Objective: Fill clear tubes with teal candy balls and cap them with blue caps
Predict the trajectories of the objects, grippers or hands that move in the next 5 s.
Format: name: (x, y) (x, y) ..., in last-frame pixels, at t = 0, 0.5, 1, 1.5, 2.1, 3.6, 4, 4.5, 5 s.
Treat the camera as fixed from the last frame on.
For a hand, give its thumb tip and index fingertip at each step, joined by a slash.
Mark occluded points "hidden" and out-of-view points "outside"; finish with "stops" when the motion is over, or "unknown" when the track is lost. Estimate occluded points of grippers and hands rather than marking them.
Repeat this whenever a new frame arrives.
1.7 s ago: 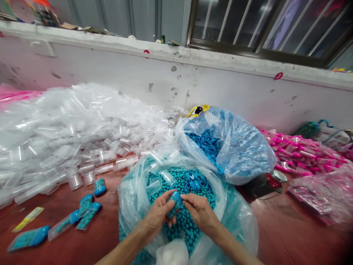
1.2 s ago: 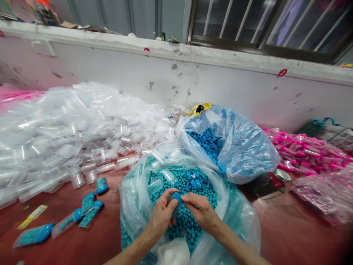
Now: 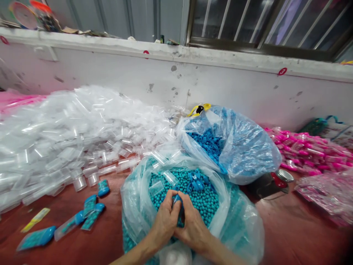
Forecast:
clear candy tube with blue cap: (179, 208) (143, 214) (101, 220) stops
clear plastic tube: (157, 188) (157, 188) (165, 192) (172, 195) (182, 201) (189, 197) (188, 196) (190, 203) (188, 205)
blue cap: hidden hidden hidden (186, 194) (187, 199) (202, 192) (200, 191) (192, 193) (190, 199)
right hand: (170, 230)/(176, 193) (168, 201)/(162, 196) (177, 196)/(174, 195) (188, 200)/(187, 201) (184, 205)/(183, 202) (202, 194)/(199, 189) (203, 195)/(200, 189) (197, 197)/(190, 194) (197, 201)/(190, 202)

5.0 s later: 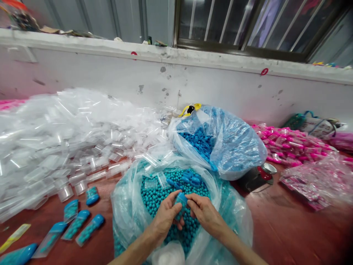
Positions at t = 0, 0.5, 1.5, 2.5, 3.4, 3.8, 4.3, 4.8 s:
clear plastic tube: (180, 205) (176, 209) (176, 211) (92, 205) stops
clear plastic tube: (163, 180) (163, 180) (163, 180) (162, 178) (169, 212) (170, 206) (175, 204) (178, 199)
blue cap: (181, 199) (178, 202) (174, 202) (85, 202) stops
left hand: (184, 203)/(181, 191) (181, 203)/(180, 197) (180, 201)/(179, 203) (151, 190)/(158, 178) (166, 217)/(167, 218) (154, 202)/(159, 203) (173, 205)/(176, 200) (173, 209)/(176, 207)
right hand: (188, 200)/(182, 202) (185, 204)/(182, 204) (171, 230)/(172, 192) (170, 183)/(168, 184) (176, 208)/(179, 215) (178, 197)/(181, 205) (177, 211)/(175, 210) (179, 191)/(178, 194)

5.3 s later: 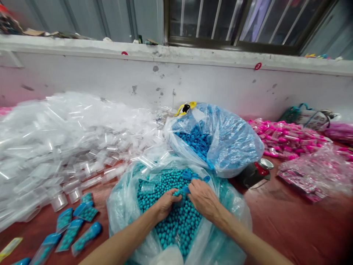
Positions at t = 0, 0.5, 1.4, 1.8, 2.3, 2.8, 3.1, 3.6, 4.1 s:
clear plastic tube: (178, 196) (174, 199) (174, 208) (174, 211) (174, 206) (174, 210) (175, 211) (116, 210) (104, 219)
blue cap: (185, 191) (183, 192) (176, 200) (176, 204) (176, 198) (175, 200) (173, 201) (123, 203) (105, 211)
left hand: (184, 199)/(182, 196) (179, 197)/(174, 197) (178, 201)/(177, 193) (178, 203)/(176, 197) (176, 203)/(172, 191) (176, 203)/(176, 195) (178, 204)/(177, 199) (121, 208)/(124, 194) (145, 191)/(153, 186)
right hand: (189, 192)/(189, 193) (188, 197)/(181, 193) (183, 201)/(180, 209) (183, 208)/(177, 212) (177, 200)/(173, 187) (168, 225)/(170, 194) (169, 229)/(173, 195) (171, 222)/(167, 200) (188, 193)/(184, 190)

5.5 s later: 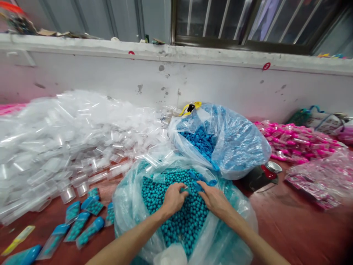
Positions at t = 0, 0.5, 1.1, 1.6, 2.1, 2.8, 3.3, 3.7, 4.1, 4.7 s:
clear plastic tube: (184, 191) (186, 190) hidden hidden (185, 195) (183, 199) (189, 192) (187, 196) (185, 199) (183, 202)
blue cap: (197, 187) (198, 192) (198, 193) (197, 192) (194, 189) (195, 184) (193, 186) (188, 188) (187, 193) (182, 193)
left hand: (187, 192)/(189, 189) (184, 199)/(191, 192) (172, 193)/(176, 194) (184, 197)/(187, 199) (190, 192)/(186, 193) (194, 195)/(188, 196) (192, 190)/(189, 189) (191, 192)/(187, 182) (190, 194)/(188, 187) (187, 195)/(183, 184)
right hand: (201, 192)/(198, 182) (202, 196)/(197, 190) (199, 199)/(195, 191) (199, 195)/(195, 189) (200, 190)/(193, 184) (199, 187)/(195, 186) (199, 187)/(194, 185) (195, 189)/(193, 194) (194, 196)/(191, 200) (178, 224)/(182, 186)

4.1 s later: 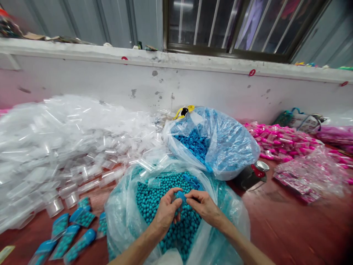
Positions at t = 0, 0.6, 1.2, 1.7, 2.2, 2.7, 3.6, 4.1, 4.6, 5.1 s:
clear plastic tube: (179, 203) (177, 206) (176, 209) (141, 204) (105, 198) stops
clear plastic tube: (154, 183) (154, 183) (154, 183) (154, 183) (162, 187) (170, 191) (173, 192) (174, 189) (174, 195) (173, 195)
blue cap: (180, 197) (176, 197) (175, 198) (141, 196) (104, 194) stops
blue cap: hidden hidden hidden hidden hidden (184, 187) (177, 184) (177, 182) (176, 189) (175, 189)
left hand: (183, 197)/(181, 190) (181, 199)/(177, 188) (180, 199)/(178, 198) unknown
right hand: (187, 199)/(185, 203) (172, 230)/(176, 190) (168, 224)/(173, 194) (186, 184)/(185, 177) (191, 184)/(188, 186) (184, 188)/(180, 187) (182, 186)/(175, 181) (181, 186)/(176, 189) (181, 189)/(175, 191) (180, 193)/(176, 188)

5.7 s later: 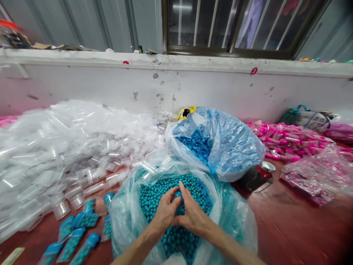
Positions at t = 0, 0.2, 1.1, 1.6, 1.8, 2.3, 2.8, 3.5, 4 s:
clear plastic tube: (178, 202) (178, 205) (177, 207) (172, 210) (114, 207) (58, 254) stops
clear plastic tube: hidden hidden hidden hidden hidden (160, 168) (169, 200) (170, 193) (160, 196)
blue cap: (178, 195) (177, 197) (176, 198) (170, 200) (120, 202) (72, 236) stops
left hand: (181, 198)/(182, 188) (185, 202)/(185, 192) (183, 199)/(181, 195) (172, 203)/(174, 199) (124, 206)/(124, 195) (128, 195)/(133, 181) (158, 203)/(164, 194) (167, 191)/(168, 192) (155, 183)/(158, 178)
right hand: (173, 222)/(179, 184) (174, 223)/(177, 183) (173, 226)/(176, 191) (169, 233)/(171, 191) (164, 209)/(161, 192) (155, 174)/(152, 172) (180, 199)/(174, 202) (177, 201)/(176, 204) (168, 187)/(164, 182)

